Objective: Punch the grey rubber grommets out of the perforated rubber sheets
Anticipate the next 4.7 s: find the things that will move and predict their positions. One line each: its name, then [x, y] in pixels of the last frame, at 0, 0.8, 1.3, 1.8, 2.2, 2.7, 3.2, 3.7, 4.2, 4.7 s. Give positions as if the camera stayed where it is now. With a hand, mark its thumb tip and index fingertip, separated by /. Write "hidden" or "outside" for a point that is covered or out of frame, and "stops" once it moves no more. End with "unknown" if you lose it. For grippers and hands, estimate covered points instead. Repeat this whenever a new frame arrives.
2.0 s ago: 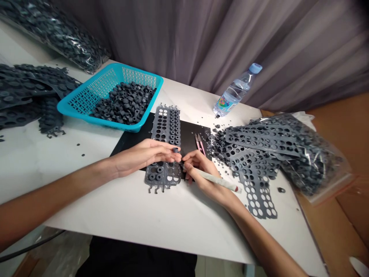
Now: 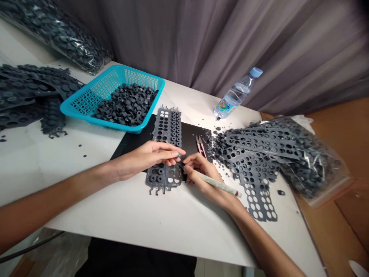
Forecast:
grey rubber grommet: [179, 157] [179, 158] [179, 157] [179, 157] [178, 156] [179, 156] [179, 155] [177, 146] hidden hidden
left hand: [179, 153]/[185, 153] [181, 157]/[181, 156] [179, 158]/[179, 154] [178, 155]/[182, 154] [177, 156]/[181, 153] [180, 154]/[182, 154] [181, 159]/[183, 152] [177, 146]/[179, 144] [128, 105]/[134, 101] [174, 163]/[176, 155]

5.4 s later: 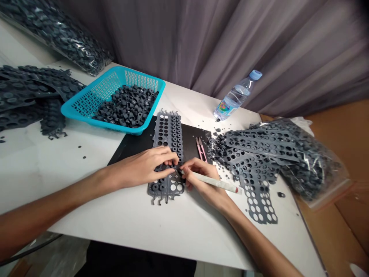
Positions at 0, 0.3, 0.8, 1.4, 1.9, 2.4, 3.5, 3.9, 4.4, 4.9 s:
left hand: [175, 169]/[177, 167] [174, 168]/[176, 167] [175, 170]/[178, 167] [178, 146]/[176, 148] [183, 161]/[187, 160] [182, 160]/[188, 162] [178, 165]/[178, 154] [175, 175]/[177, 160] [178, 173]/[181, 164] [178, 172]/[181, 163]
right hand: [184, 170]/[183, 173] [184, 168]/[182, 172] [183, 168]/[182, 173] [182, 170]/[182, 175] [188, 159]/[189, 165] [188, 159]/[188, 166] [188, 161]/[187, 167] [190, 163]/[188, 166] stops

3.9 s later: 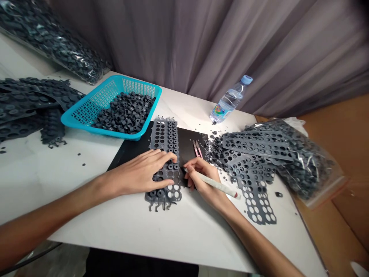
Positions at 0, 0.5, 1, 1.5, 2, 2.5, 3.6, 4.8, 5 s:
left hand: [173, 179]/[175, 164] [177, 176]/[179, 167] [176, 176]/[179, 167] [176, 176]/[179, 168] [177, 168]/[176, 169] [176, 155]/[177, 155] [176, 160]/[177, 156] [178, 177]/[179, 167] [178, 176]/[180, 168]
right hand: [188, 166]/[186, 169] [186, 168]/[184, 172] [186, 167]/[184, 171] [185, 170]/[183, 173] [184, 170]/[183, 175] [187, 166]/[186, 170] [187, 163]/[186, 169] [182, 170]/[181, 175] [182, 171]/[181, 175]

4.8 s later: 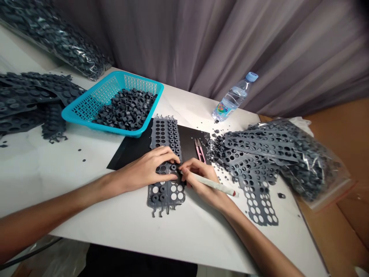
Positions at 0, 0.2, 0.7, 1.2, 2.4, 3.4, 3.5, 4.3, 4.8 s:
grey rubber grommet: hidden hidden hidden hidden [179, 163] [169, 152] [170, 154] [178, 160] hidden
left hand: [178, 176]/[180, 165] [178, 175]/[181, 166] [176, 163]/[176, 167] [176, 153]/[176, 153] [177, 165]/[179, 161] [171, 155]/[173, 151] [172, 156]/[174, 152] [176, 163]/[177, 160] [148, 124]/[152, 120]

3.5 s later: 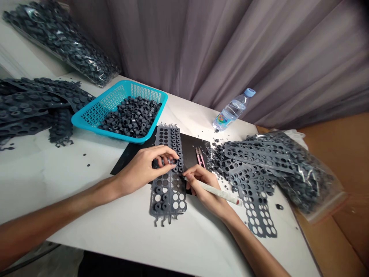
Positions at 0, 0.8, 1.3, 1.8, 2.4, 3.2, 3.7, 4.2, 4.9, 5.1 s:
white pen-shaped craft knife: [213, 191] [213, 191] [211, 194] [211, 195] [212, 195] [211, 196] [210, 195] [211, 199] [212, 196] [213, 196]
grey rubber grommet: [173, 162] [180, 168] hidden hidden hidden hidden hidden hidden hidden hidden
left hand: [175, 164]/[177, 160] [179, 171]/[179, 168] [153, 132]/[157, 128] [144, 128]/[148, 124] [178, 174]/[182, 159] [178, 188]/[186, 173] [179, 186]/[185, 172] [178, 185]/[184, 173] [178, 184]/[186, 170] [178, 184]/[187, 170]
right hand: [187, 173]/[184, 177] [187, 174]/[184, 179] [186, 176]/[183, 180] [186, 176]/[183, 181] [186, 177]/[183, 180] stops

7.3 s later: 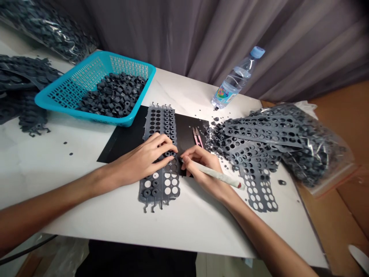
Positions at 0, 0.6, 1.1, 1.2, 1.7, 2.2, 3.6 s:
left hand: [173, 157]/[177, 154] [173, 157]/[178, 155] [171, 134]/[171, 137] [170, 130]/[170, 133] [177, 149]/[184, 148] [178, 151]/[184, 149] [166, 160]/[169, 154]
right hand: [184, 158]/[183, 161] [183, 156]/[182, 161] [183, 158]/[183, 163] [184, 158]/[183, 162] [189, 148]/[189, 153] [187, 149]/[189, 155] [179, 158]/[180, 162]

